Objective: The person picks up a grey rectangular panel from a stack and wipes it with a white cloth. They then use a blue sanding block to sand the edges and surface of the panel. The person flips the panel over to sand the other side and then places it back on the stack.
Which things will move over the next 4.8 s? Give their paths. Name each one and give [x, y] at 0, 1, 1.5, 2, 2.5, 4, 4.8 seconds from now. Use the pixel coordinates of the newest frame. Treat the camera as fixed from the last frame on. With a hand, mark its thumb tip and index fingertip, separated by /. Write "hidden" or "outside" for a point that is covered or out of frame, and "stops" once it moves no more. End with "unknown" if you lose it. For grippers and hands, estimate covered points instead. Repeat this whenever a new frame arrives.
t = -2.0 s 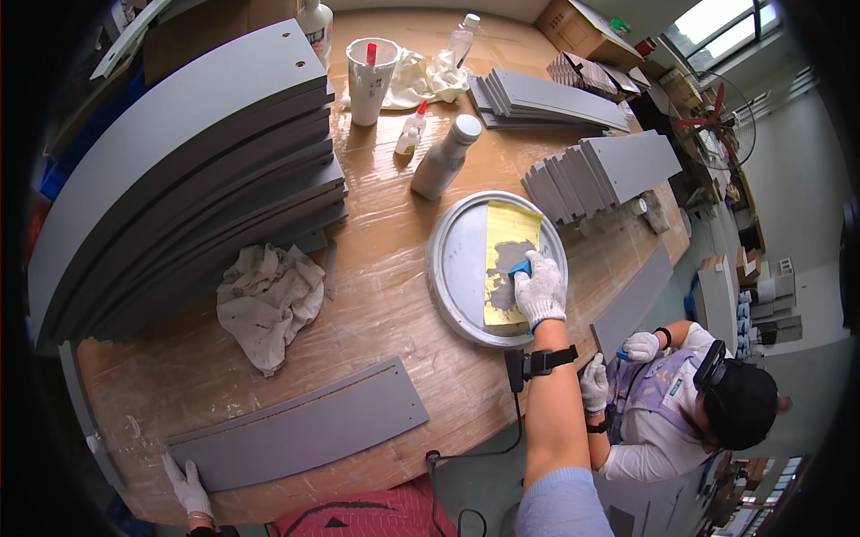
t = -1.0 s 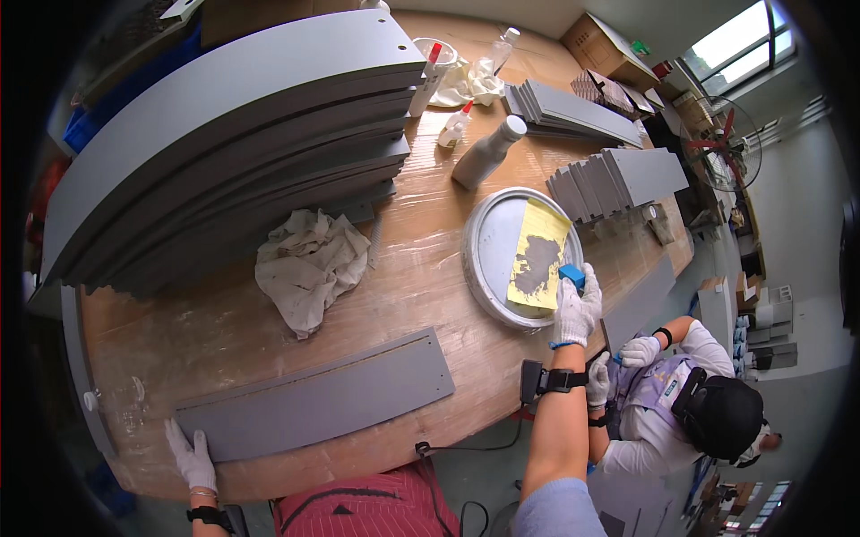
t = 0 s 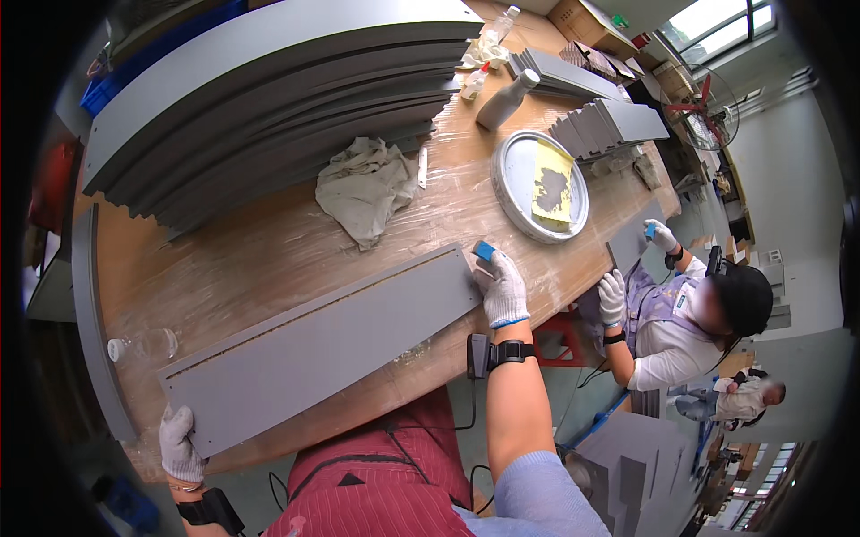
grey grooved rectangular panel: [329, 349] [252, 342] [238, 356] [229, 351] [245, 373] [274, 414] [279, 401]
blue sanding block: [484, 251] [199, 429] [194, 469] [183, 477] [113, 267] [156, 439] [167, 418]
left hand: [182, 409]/[191, 389] [138, 393]/[212, 354] [134, 388]/[205, 344] [143, 386]/[189, 341] [156, 410]/[186, 346] [233, 465]/[218, 410] [226, 443]/[218, 401]
right hand: [494, 251]/[487, 246] [209, 460]/[190, 391] [216, 486]/[167, 441] [208, 489]/[157, 465] [123, 289]/[105, 241] [180, 463]/[128, 404] [174, 435]/[151, 386]

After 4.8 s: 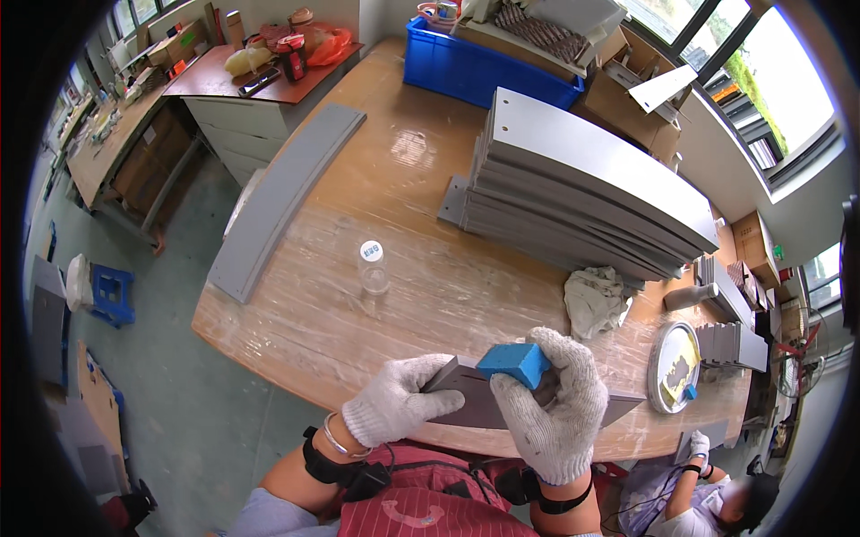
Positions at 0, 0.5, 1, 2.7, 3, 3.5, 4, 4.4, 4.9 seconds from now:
grey grooved rectangular panel: [500, 400] [514, 395] [517, 399] [452, 397] [455, 389] [462, 386] [464, 386] [472, 389] [481, 391]
blue sanding block: [512, 364] [553, 371] [609, 381] [638, 390] [614, 400] [618, 433] [619, 429] [621, 426] [609, 423]
left hand: [460, 404]/[472, 371] [434, 387]/[435, 359] [407, 369]/[400, 339] [329, 316]/[329, 280] [341, 311]/[341, 285] [343, 309]/[344, 308] [346, 317]/[348, 323] [355, 327]/[358, 327] [356, 331]/[359, 332]
right hand: [491, 377]/[530, 336] [533, 375]/[562, 356] [599, 382]/[619, 376] [639, 388]/[640, 386] [615, 399]/[617, 397] [619, 432]/[621, 430] [620, 428]/[622, 430] [616, 423]/[629, 426] [600, 422]/[617, 421]

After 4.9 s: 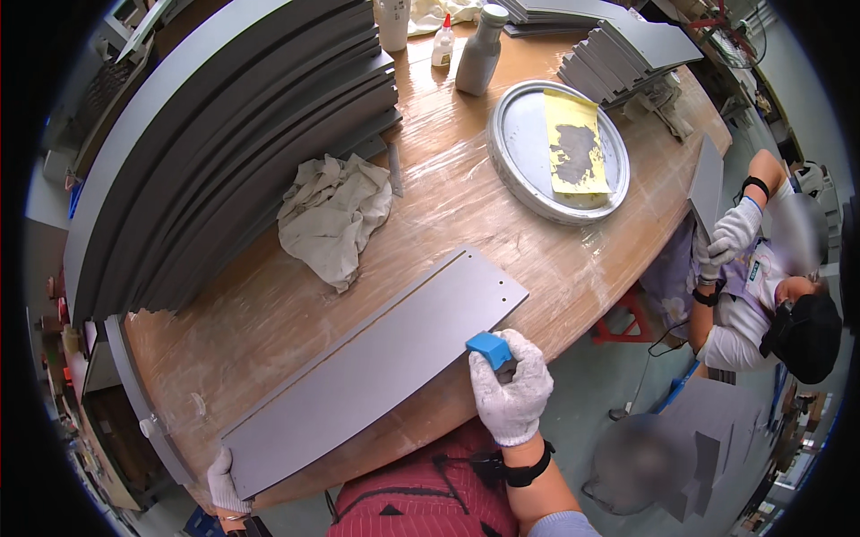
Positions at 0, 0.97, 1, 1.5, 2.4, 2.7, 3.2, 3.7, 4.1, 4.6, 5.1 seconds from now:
grey grooved rectangular panel: [379, 369] [312, 409] [309, 408] [277, 430] [276, 452] [172, 494] [171, 506] [212, 469] [222, 489] [191, 479] [210, 483]
blue sanding block: [489, 349] [371, 436] [363, 445] [249, 524] outside outside outside [142, 466] [155, 476] outside [159, 478]
left hand: [222, 447]/[234, 437] [226, 451]/[239, 430] [228, 450]/[240, 428] [237, 443]/[251, 426] [247, 463]/[269, 433] [203, 525]/[170, 479] [182, 501]/[142, 493] [216, 492]/[196, 439] [215, 492]/[190, 440] [185, 487]/[174, 441] [214, 501]/[196, 458]
right hand: [474, 357]/[501, 336] [368, 443]/[371, 424] [360, 448]/[360, 431] [268, 526]/[226, 520] outside unknown

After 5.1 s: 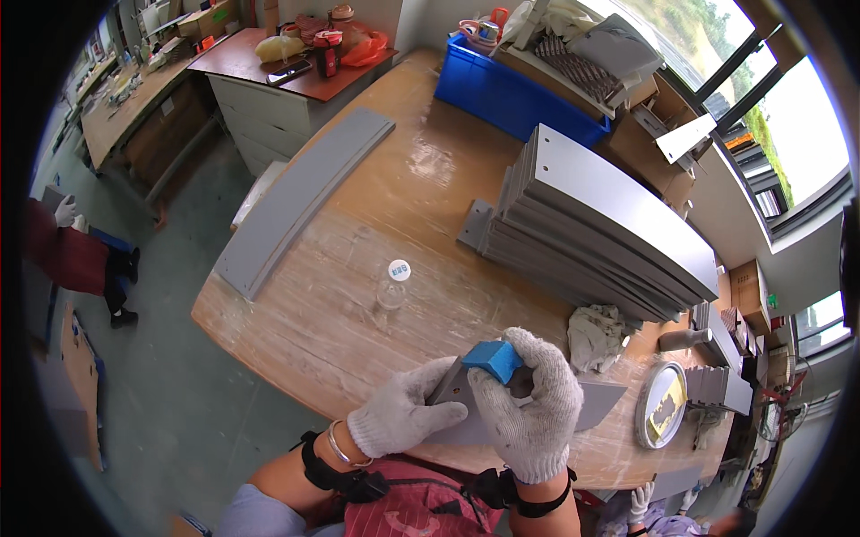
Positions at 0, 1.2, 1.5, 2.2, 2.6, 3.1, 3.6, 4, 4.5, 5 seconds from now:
grey grooved rectangular panel: [517, 405] [506, 398] [495, 397] [467, 397] [458, 388] [462, 385] [471, 388] [480, 391] [504, 393] [521, 399]
blue sanding block: [492, 360] [579, 374] [623, 385] [626, 386] [605, 406] [614, 429] [602, 428] [599, 426] [571, 428] [441, 449]
left hand: [466, 412]/[472, 367] [410, 389]/[400, 342] [393, 377]/[379, 325] [356, 347]/[353, 314] [354, 333]/[353, 315] [353, 328]/[353, 321] [361, 339]/[360, 334] [359, 343]/[358, 338] [394, 356]/[399, 352] [426, 377]/[438, 375]
right hand: [480, 377]/[508, 336] [553, 376]/[578, 360] [610, 385]/[623, 381] [619, 387]/[622, 383] [597, 407]/[598, 405] [608, 429]/[614, 427] [589, 427]/[604, 426] [585, 426]/[601, 424] [555, 433]/[577, 424] [424, 459]/[447, 436]

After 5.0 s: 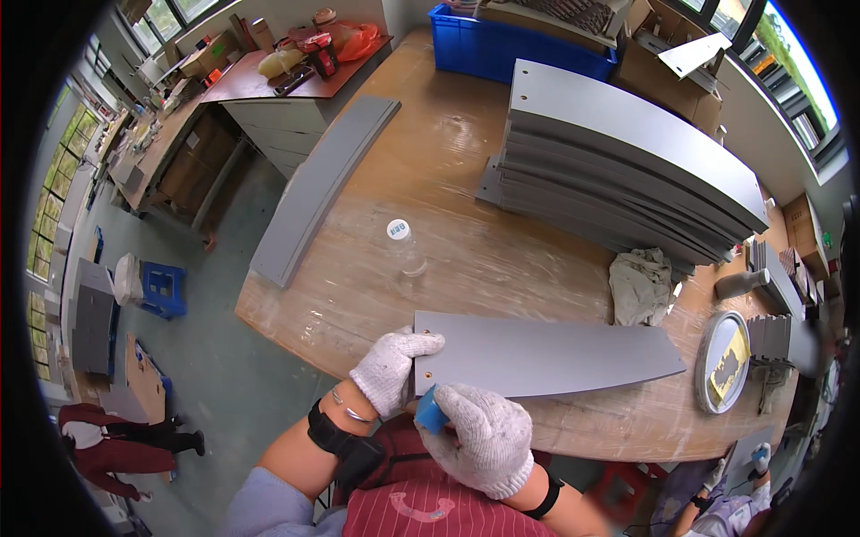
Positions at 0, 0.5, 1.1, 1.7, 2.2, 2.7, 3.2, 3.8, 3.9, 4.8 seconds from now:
grey grooved rectangular panel: [544, 357] [556, 361] [546, 359] [518, 371] [507, 371] [529, 366] [524, 364] [522, 348] [524, 350] [523, 360]
blue sanding block: [433, 409] [428, 413] [720, 385] [713, 372] stops
crumpled white cloth: [641, 286] [641, 286] [641, 286] [641, 286] [664, 330] [558, 348] [676, 382] [433, 356] [461, 361] [633, 351]
left hand: [435, 338]/[454, 336] [443, 339]/[459, 337] [405, 332]/[415, 308] [378, 345]/[380, 324] [385, 356]/[391, 339] [385, 335]/[401, 330] [360, 320]/[405, 323] [351, 307]/[422, 303] [352, 307]/[423, 303] [397, 353]/[411, 334]
right hand: [425, 422]/[439, 395] [425, 417]/[438, 385] [709, 384]/[721, 383] [650, 311]/[667, 282] [665, 348]/[675, 333] [529, 356]/[544, 324] [675, 375]/[679, 361] [381, 373]/[378, 343] [419, 379]/[417, 351] [621, 342]/[630, 326]

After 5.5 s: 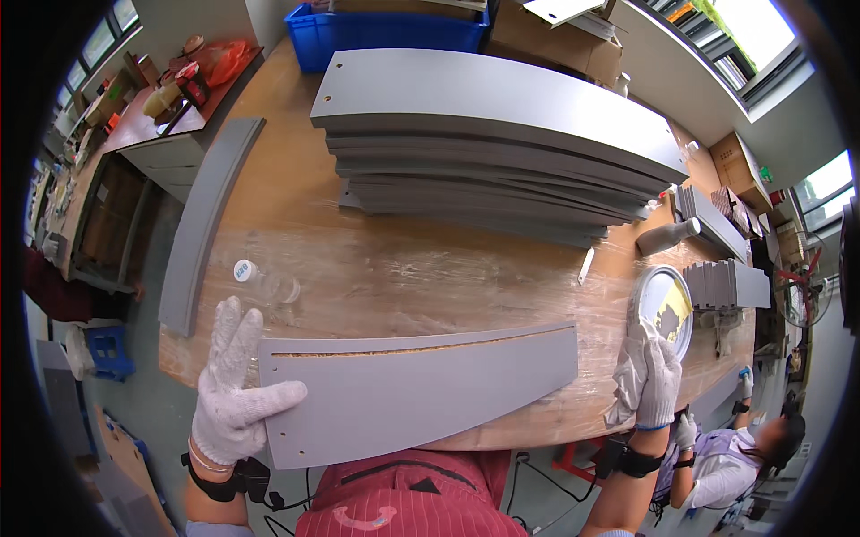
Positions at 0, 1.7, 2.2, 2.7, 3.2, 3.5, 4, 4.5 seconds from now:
grey grooved rectangular panel: [427, 392] [326, 411] [458, 264] [208, 219] [208, 232] [212, 222] [219, 221] [209, 235]
crumpled white cloth: [634, 373] hidden hidden hidden hidden [405, 384] stops
left hand: [280, 399]/[305, 383] [228, 445]/[244, 396] [222, 394]/[228, 390] [209, 396]/[220, 358] [182, 308]/[190, 303] [181, 298]/[181, 291] [188, 309]/[179, 300] [191, 317]/[210, 319]
right hand: [649, 344]/[643, 330] [420, 415]/[444, 356] [493, 291]/[502, 300] [219, 191]/[232, 191] [229, 223]/[232, 221] [230, 246]/[243, 239] [210, 310]/[228, 303] [189, 323]/[223, 307]

